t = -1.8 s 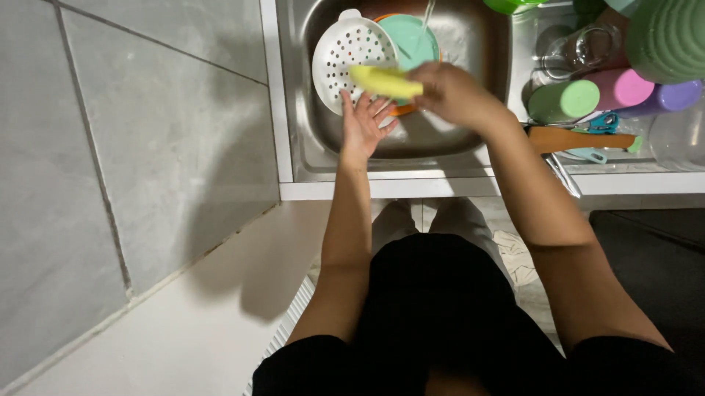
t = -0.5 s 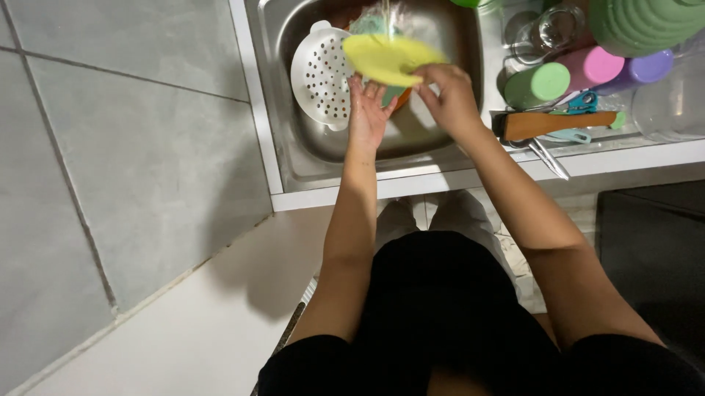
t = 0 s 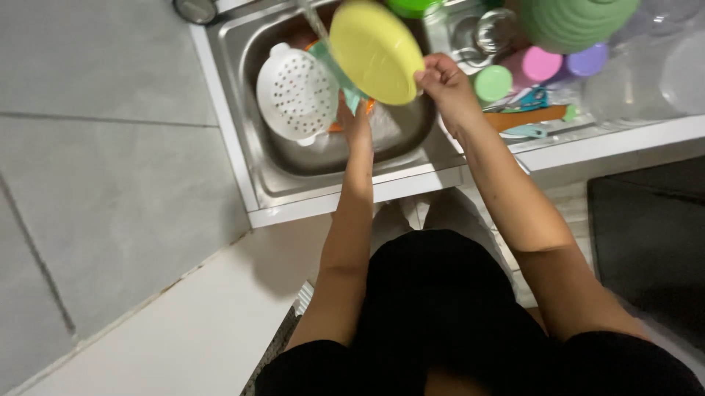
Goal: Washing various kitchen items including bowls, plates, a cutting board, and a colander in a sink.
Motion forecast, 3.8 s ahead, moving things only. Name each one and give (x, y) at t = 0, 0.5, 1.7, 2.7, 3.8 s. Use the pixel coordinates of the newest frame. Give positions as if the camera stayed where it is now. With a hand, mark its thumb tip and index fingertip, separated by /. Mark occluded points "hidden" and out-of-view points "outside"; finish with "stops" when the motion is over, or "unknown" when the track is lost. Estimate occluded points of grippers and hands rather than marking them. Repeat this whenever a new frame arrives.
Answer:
yellow plastic plate: (377, 52) (604, 2) outside hidden hidden
mint green plastic plate: (336, 70) (336, 70) (336, 70) (346, 84) (343, 51)
left hand: (362, 97)/(341, 89) (462, 85)/(434, 56) (407, 123)/(375, 97) (386, 112)/(376, 96) (339, 49)/(343, 44)
right hand: (417, 73)/(420, 68) (664, 27)/(654, 22) (404, 97)/(402, 84) (377, 86)/(387, 68) (372, 49)/(359, 32)

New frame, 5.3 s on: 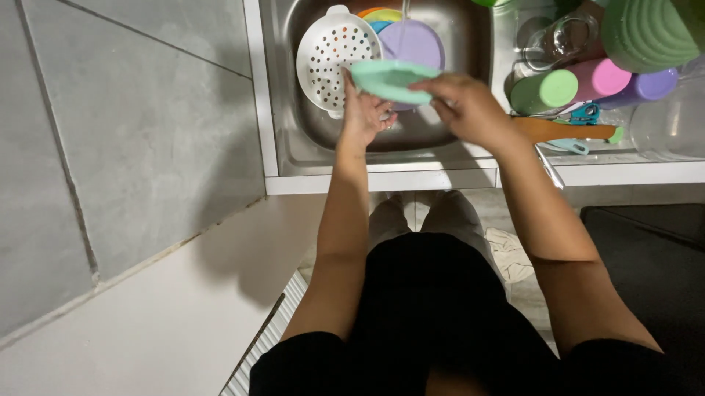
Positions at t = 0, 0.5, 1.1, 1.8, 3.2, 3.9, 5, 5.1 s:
mint green plastic plate: (397, 81) (400, 71) (395, 45) (411, 44) (513, 57) outside outside outside
left hand: (346, 74)/(379, 77) (352, 80)/(369, 76) (356, 84)/(364, 65) (375, 81)/(368, 63) (441, 98)/(420, 68) (660, 162)/(690, 111) (604, 121)/(609, 75) (553, 112)/(545, 67)
right hand: (437, 100)/(418, 80) (447, 107)/(430, 92) (437, 76)/(450, 47) (450, 74)/(470, 29) (524, 102)/(530, 88) outside (657, 66)/(663, 54) (583, 75)/(581, 66)

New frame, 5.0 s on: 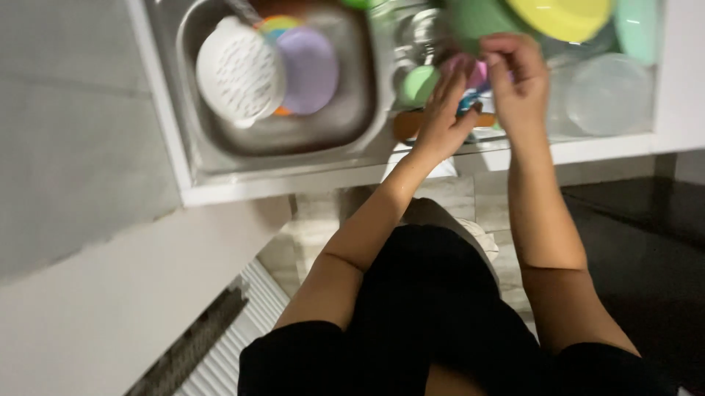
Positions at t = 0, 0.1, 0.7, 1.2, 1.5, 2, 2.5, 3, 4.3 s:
lavender plastic plate: (305, 70) (305, 70) (316, 70) (292, 65) (292, 70) (283, 57) (301, 90) (298, 92) (291, 59)
left hand: (481, 109)/(470, 65) (437, 104)/(418, 64) (322, 126)/(308, 106) (313, 81)/(303, 62) (291, 82)/(293, 65) (274, 91)/(290, 79) (291, 106)/(296, 94) (263, 100)/(290, 97) (271, 82)/(266, 69)
right hand: (495, 53)/(495, 41) (435, 68)/(431, 60) (348, 82)/(352, 67) (293, 46)/(292, 31) (273, 54)/(258, 28) (307, 94)/(290, 68) (332, 90)/(317, 60) (323, 134)/(297, 124) (332, 79)/(345, 51)

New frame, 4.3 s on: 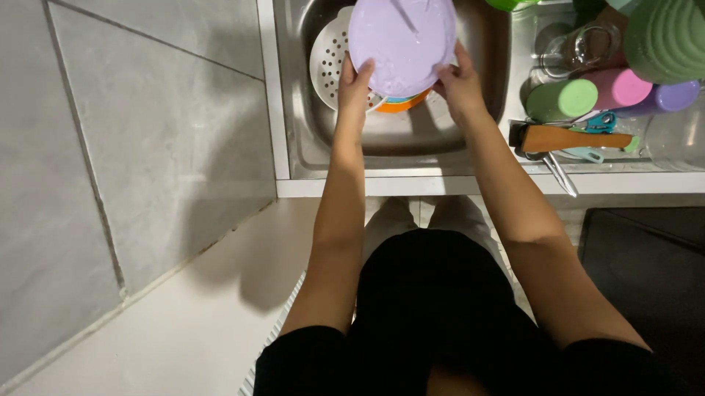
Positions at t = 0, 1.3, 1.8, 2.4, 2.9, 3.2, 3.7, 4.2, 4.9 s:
lavender plastic plate: (402, 40) (476, 51) outside outside outside outside hidden hidden outside
left hand: (372, 63)/(364, 47) (420, 100)/(403, 72) (576, 86)/(574, 41) outside outside (664, 81)/(676, 30) (434, 107)/(413, 71) (547, 130)/(556, 79) outside
right hand: (438, 67)/(455, 38) (486, 100)/(504, 76) outside outside outside outside (449, 94)/(451, 86) (567, 126)/(583, 102) outside

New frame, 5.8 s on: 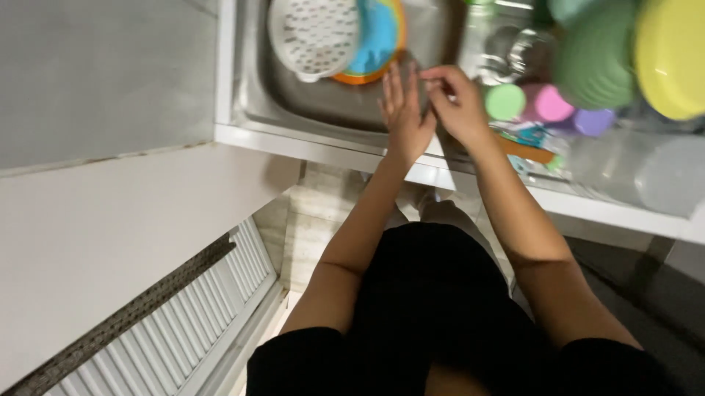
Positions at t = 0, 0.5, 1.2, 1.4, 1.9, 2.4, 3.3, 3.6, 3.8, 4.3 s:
blue oval lid: (376, 35) (379, 40) (327, 54) (372, 18) (333, 13) (328, 33) (334, 35) (348, 45) (421, 82) (491, 142)
left hand: (434, 108)/(417, 70) (353, 108)/(330, 75) (342, 69)/(341, 54) (351, 42)/(356, 35) (315, 37)/(322, 35) (286, 31)/(323, 40) (326, 47)/(330, 36) (336, 80)/(329, 62) (373, 102)/(357, 72) (470, 190)/(471, 166)
right hand: (433, 89)/(427, 77) (368, 92)/(370, 82) (334, 55)/(333, 41) (318, 28)/(318, 10) (335, 63)/(324, 30) (341, 54)/(325, 41) (352, 77)/(347, 55) (371, 89)/(370, 73) (448, 111)/(472, 92) (515, 153)/(529, 131)

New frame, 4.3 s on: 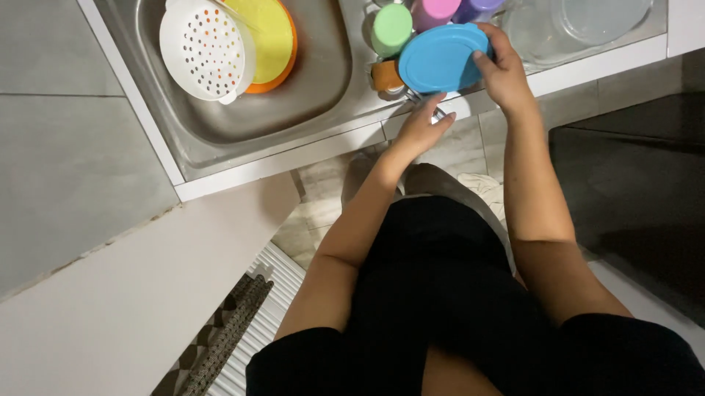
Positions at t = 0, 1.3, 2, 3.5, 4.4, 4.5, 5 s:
blue oval lid: (445, 58) (371, 90) stops
yellow plastic plate: (263, 37) (289, 46) (272, 57) (254, 67) (256, 35) (251, 37) (243, 64)
left hand: (454, 115)/(444, 93) (292, 132)/(276, 116) (288, 68)/(278, 60) (235, 86)/(247, 78) (248, 70)/(243, 61) (240, 69)/(229, 54) (235, 77)/(236, 76)
right hand: (474, 55)/(476, 26) (312, 88)/(301, 71) (268, 46)/(249, 32) (290, 96)/(279, 96) (298, 50)/(301, 9) (292, 51)/(300, 12) (264, 118)/(248, 90)

